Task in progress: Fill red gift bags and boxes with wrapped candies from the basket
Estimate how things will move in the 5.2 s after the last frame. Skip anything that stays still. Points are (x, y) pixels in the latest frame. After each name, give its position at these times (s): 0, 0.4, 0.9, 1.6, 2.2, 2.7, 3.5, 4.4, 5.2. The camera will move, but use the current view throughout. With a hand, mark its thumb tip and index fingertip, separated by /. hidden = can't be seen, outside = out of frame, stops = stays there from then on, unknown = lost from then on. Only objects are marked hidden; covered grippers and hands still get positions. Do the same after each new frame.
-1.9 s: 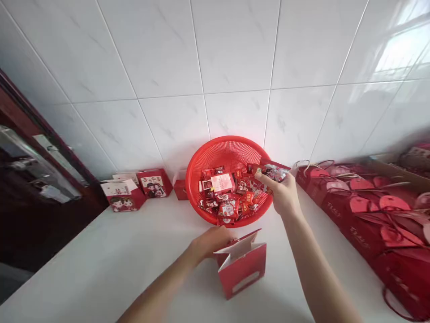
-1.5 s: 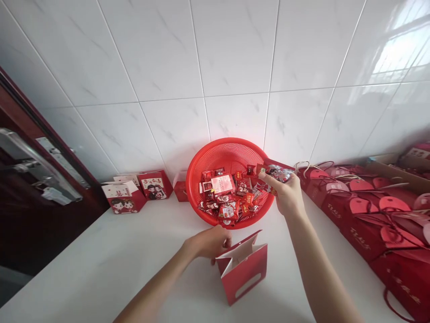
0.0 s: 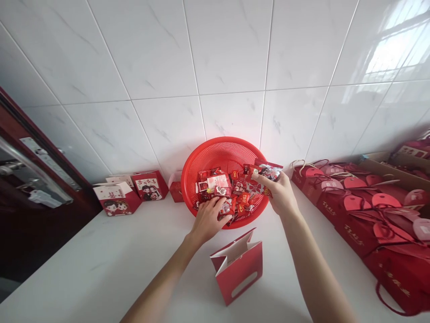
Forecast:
handful of wrapped candies: (266, 173) (265, 174) (266, 175) (261, 176) (252, 184) (244, 191) (257, 185) (252, 188) (265, 202)
small red wrapped candy: hidden hidden hidden (216, 244) (216, 244) (216, 244) (217, 246) (217, 191) hidden
left hand: (227, 214)/(226, 199) (225, 202)/(224, 195) (212, 183)/(219, 176) (221, 192)/(224, 191) (220, 184)/(222, 177) (224, 186)/(220, 182) (222, 251)/(227, 251) (228, 193)/(228, 183) (227, 263)/(235, 268)
right hand: (252, 173)/(254, 168) (251, 175)/(252, 169) (251, 174)/(253, 168) (248, 176)/(250, 171) (242, 180)/(242, 176) (235, 189)/(230, 181) (248, 179)/(247, 174) (242, 190)/(238, 177) (259, 213)/(253, 193)

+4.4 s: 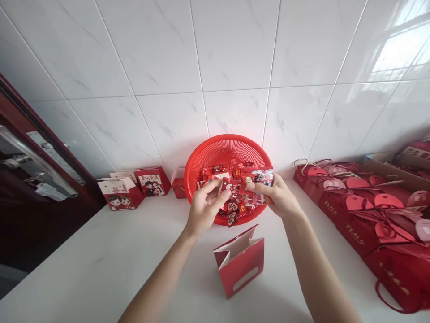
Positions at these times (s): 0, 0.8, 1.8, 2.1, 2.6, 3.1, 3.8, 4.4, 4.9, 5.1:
red gift bag with window: (241, 263) (243, 263) (239, 260) (239, 258) (240, 257) (239, 255) (236, 248) stops
handful of wrapped candies: (255, 185) (269, 198) (247, 225) (250, 215) (252, 212) (250, 201) (238, 202) (231, 215) (235, 209) (227, 215)
left hand: (232, 190)/(231, 180) (230, 257)/(238, 263) (231, 253)/(234, 217) (232, 250)/(235, 217) (231, 250)/(236, 219) (232, 248)/(234, 217) (228, 236)/(228, 212) (229, 234)/(230, 215) stops
right hand: (246, 187)/(242, 174) (263, 210)/(257, 189) (238, 247)/(235, 235) (243, 235)/(240, 224) (245, 234)/(243, 225) (237, 217)/(237, 208) (237, 198)/(239, 192) (241, 212)/(229, 198) (246, 211)/(245, 205) (236, 222)/(244, 212)

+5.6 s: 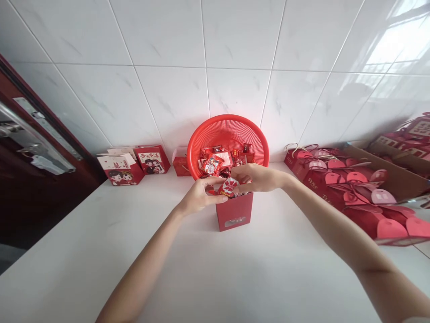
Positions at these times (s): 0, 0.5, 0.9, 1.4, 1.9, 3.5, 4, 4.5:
red gift bag with window: (234, 210) (233, 212) (239, 234) (242, 248) (220, 256) (263, 234) (259, 222) (252, 215)
handful of wrapped candies: (228, 188) (234, 184) (237, 189) (244, 202) (229, 212) hidden hidden hidden
left hand: (231, 198)/(231, 182) (228, 195)/(232, 180) (231, 198)/(234, 197) (232, 209)/(238, 201) (229, 206)/(236, 202) (249, 270)/(242, 205) (252, 256)/(235, 199) (253, 247)/(230, 201)
right hand: (233, 191)/(243, 184) (236, 191)/(239, 182) (238, 200)/(246, 184) (251, 213)/(252, 202) (234, 233)/(242, 214) (267, 243)/(262, 238) (260, 232)/(257, 223) unknown

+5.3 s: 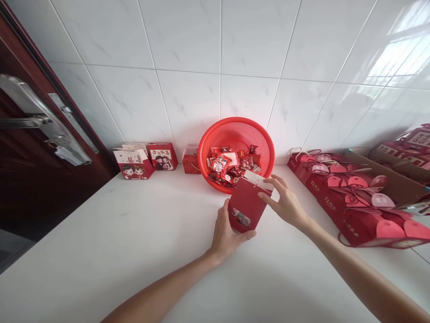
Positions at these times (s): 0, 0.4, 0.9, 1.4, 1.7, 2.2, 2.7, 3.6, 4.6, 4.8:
red gift bag with window: (249, 203) (254, 205) (254, 197) (258, 182) (259, 185) (258, 186) (256, 185) (256, 181) (261, 191) (266, 195)
left hand: (254, 231)/(230, 198) (246, 212)/(238, 196) (247, 169)/(243, 177) (250, 153)/(239, 167) (248, 157)/(245, 151) (246, 158)/(244, 160) (243, 158)/(243, 155) (246, 156)/(246, 161) (247, 158)/(248, 164) (254, 163)/(254, 167)
right hand: (259, 192)/(260, 183) (261, 188)/(260, 177) (263, 169)/(258, 166) (268, 150)/(264, 152) (266, 153)/(264, 156) (268, 154)/(260, 154) (263, 158)/(261, 159) (266, 156)/(264, 160) (279, 163)/(275, 172) (286, 169)/(281, 177)

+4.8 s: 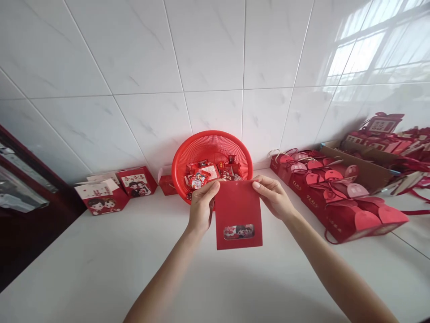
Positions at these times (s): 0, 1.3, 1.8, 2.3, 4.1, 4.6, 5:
cream and red cartoon couple gift box: (101, 197) (101, 197) (101, 197) (101, 197) hidden (103, 202) (145, 214)
left hand: (221, 182)/(225, 184) (257, 251)/(258, 259) (257, 252)/(258, 260) (256, 256)/(260, 261) unknown

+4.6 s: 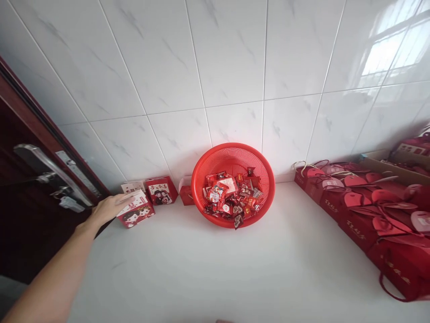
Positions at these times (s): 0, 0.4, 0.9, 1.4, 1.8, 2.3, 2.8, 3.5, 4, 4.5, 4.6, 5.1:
cream and red cartoon couple gift box: (134, 208) (166, 224) (229, 257) stops
dark red patterned wrapped candy: hidden hidden hidden hidden hidden hidden hidden (252, 205) (247, 191) (238, 198) (236, 195) (214, 196)

